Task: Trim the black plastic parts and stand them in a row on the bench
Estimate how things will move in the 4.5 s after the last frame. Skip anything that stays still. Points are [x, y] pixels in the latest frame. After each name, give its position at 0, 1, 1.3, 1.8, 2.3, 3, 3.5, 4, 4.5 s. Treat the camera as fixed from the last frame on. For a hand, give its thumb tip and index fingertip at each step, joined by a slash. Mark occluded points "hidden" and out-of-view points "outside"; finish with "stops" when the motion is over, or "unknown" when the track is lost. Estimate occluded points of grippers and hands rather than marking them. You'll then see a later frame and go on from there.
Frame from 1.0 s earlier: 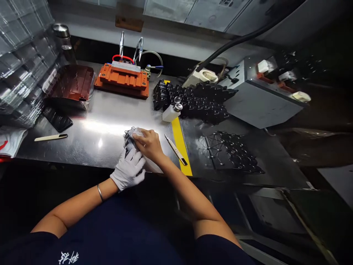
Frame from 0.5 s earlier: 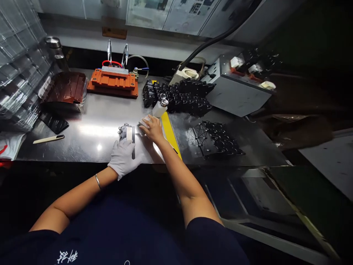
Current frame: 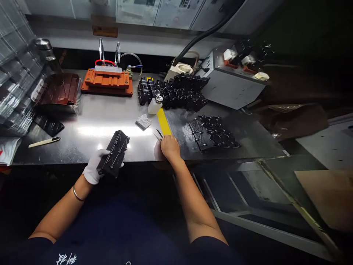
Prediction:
black plastic part: [114, 154] [119, 165] [119, 165] [120, 163] [120, 163] [120, 163] [121, 163] [122, 170] [114, 178]
cream-handled trimming knife: [163, 141] [150, 144] [157, 145] [144, 155] [144, 152] [144, 155] [143, 166] [150, 177] [139, 193]
left hand: [112, 155]/[123, 151] [123, 170]/[127, 169] [121, 167]/[127, 166] [123, 168]/[128, 168] [122, 168]/[128, 168] [123, 168]/[128, 168] [124, 167]/[128, 166] [107, 166]/[117, 170] [111, 176]/[110, 168]
right hand: [164, 139]/[162, 138] [130, 144]/[136, 147] [132, 142]/[136, 145] [132, 153]/[140, 160] [131, 153]/[139, 156] [133, 152]/[141, 160] [131, 158]/[137, 168] [141, 166]/[138, 159] [137, 185]/[134, 183]

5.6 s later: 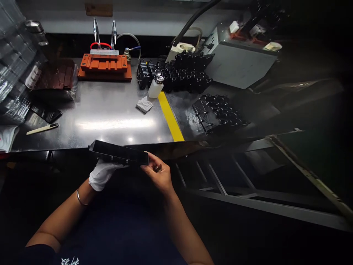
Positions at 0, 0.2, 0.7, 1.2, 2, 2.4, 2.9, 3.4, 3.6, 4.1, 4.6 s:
black plastic part: [119, 154] [118, 144] [105, 153] [98, 138] [116, 147] [119, 149] [122, 174] [117, 186] [125, 184] [125, 184] [128, 167]
cream-handled trimming knife: [157, 168] [149, 165] [142, 165] [151, 164] [148, 173] [144, 173] [160, 156] [161, 155] [159, 155] [162, 166] [162, 166]
left hand: [123, 162]/[121, 153] [120, 143]/[119, 140] [125, 151]/[107, 138] [110, 142]/[99, 132] [116, 140]/[120, 144] [124, 147]/[124, 142] [124, 170]/[132, 164] [121, 175]/[132, 185] [126, 177]/[133, 178] [130, 176]/[134, 171] [129, 179]/[121, 159]
right hand: [141, 164]/[143, 152] [135, 158]/[140, 149] [134, 161]/[133, 160] [146, 163]/[143, 162] [140, 171]/[137, 168] [137, 172]/[132, 170] [152, 154]/[148, 152] [148, 161]/[145, 160] [151, 150]/[145, 152] [144, 159]/[141, 163] [141, 171]/[152, 173]

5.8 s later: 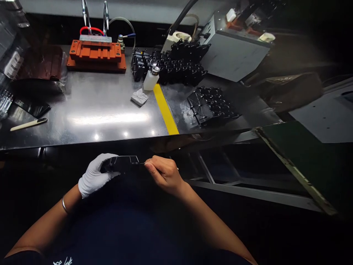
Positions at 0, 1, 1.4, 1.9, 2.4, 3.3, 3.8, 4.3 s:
black plastic part: [121, 165] [123, 171] [122, 173] [121, 172] [107, 161] [117, 168] [118, 170] [122, 175]
cream-handled trimming knife: [157, 165] [152, 169] [151, 166] [153, 169] [136, 171] [147, 166] [147, 171] [152, 196]
left hand: [119, 172]/[118, 160] [118, 175]/[123, 159] [120, 173]/[126, 162] [119, 173]/[124, 159] [109, 163]/[110, 158] [117, 168]/[121, 167] [119, 169]/[123, 168] [124, 188]/[128, 174]
right hand: [147, 163]/[147, 171] [140, 187]/[146, 173] [135, 185]/[144, 171] [140, 182]/[146, 176] [130, 168]/[130, 172] [140, 164]/[137, 163] [139, 170]/[135, 168] [143, 222]/[148, 205]

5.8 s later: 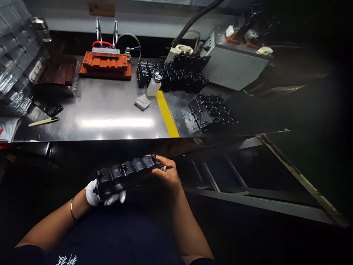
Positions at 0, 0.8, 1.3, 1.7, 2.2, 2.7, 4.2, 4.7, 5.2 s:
black plastic part: [127, 175] [119, 165] [122, 170] [118, 168] [121, 174] [120, 168] [115, 167] [110, 164] [106, 161]
cream-handled trimming knife: [164, 169] [149, 174] [149, 181] [149, 171] [157, 162] [156, 178] [143, 170] [144, 174] [150, 171]
left hand: [119, 176]/[127, 177] [121, 167]/[121, 164] [122, 179]/[126, 171] [119, 171]/[124, 165] [116, 171]/[123, 166] [116, 169]/[118, 167] [116, 171]/[118, 169] unknown
right hand: [151, 169]/[146, 157] [143, 163]/[143, 170] [135, 199]/[144, 188] [135, 178]/[142, 179] [140, 167]/[145, 171] [150, 177]/[143, 188] [136, 168]/[130, 166] [135, 172]/[132, 181] [140, 164]/[138, 163]

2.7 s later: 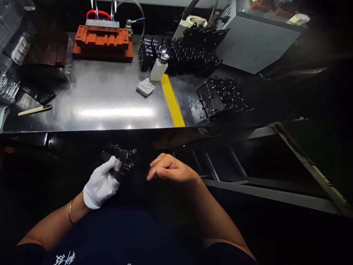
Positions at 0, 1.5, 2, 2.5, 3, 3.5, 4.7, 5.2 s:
black plastic part: [120, 160] [114, 159] [109, 156] [104, 153] [103, 153] [114, 163] [120, 164] [122, 160]
cream-handled trimming knife: [160, 171] [145, 162] [146, 167] [153, 163] [153, 165] [159, 167] [159, 163] [149, 167]
right hand: [154, 171]/[146, 182] [138, 160]/[131, 158] [137, 165]/[133, 174] [142, 155]/[140, 154] [137, 161]/[137, 167] [137, 191]/[146, 176] [133, 190]/[142, 174] [135, 168]/[133, 155]

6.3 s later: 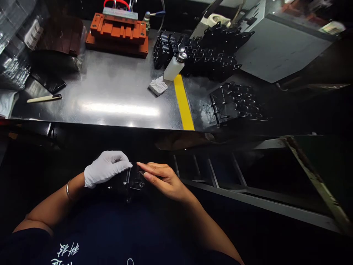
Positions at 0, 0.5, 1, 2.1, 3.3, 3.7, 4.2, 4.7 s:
black plastic part: [127, 180] [127, 181] [128, 183] [127, 179] [129, 179] [129, 177] [126, 166] [123, 167]
cream-handled trimming knife: [150, 175] [154, 165] [155, 171] [151, 171] [155, 178] [153, 176] [152, 173] [159, 162]
left hand: [132, 162]/[127, 169] [132, 164]/[126, 170] [133, 167]/[128, 172] [130, 162]/[124, 167] [134, 162]/[126, 168] [134, 160]/[126, 167] [128, 145]/[120, 157] [127, 140]/[127, 152]
right hand: [145, 175]/[134, 164] [149, 163]/[141, 163] [142, 169]/[138, 167] [142, 170]/[140, 178] [151, 182]/[156, 194] [136, 187]/[150, 182] [143, 179]/[148, 185] [144, 155]/[142, 160]

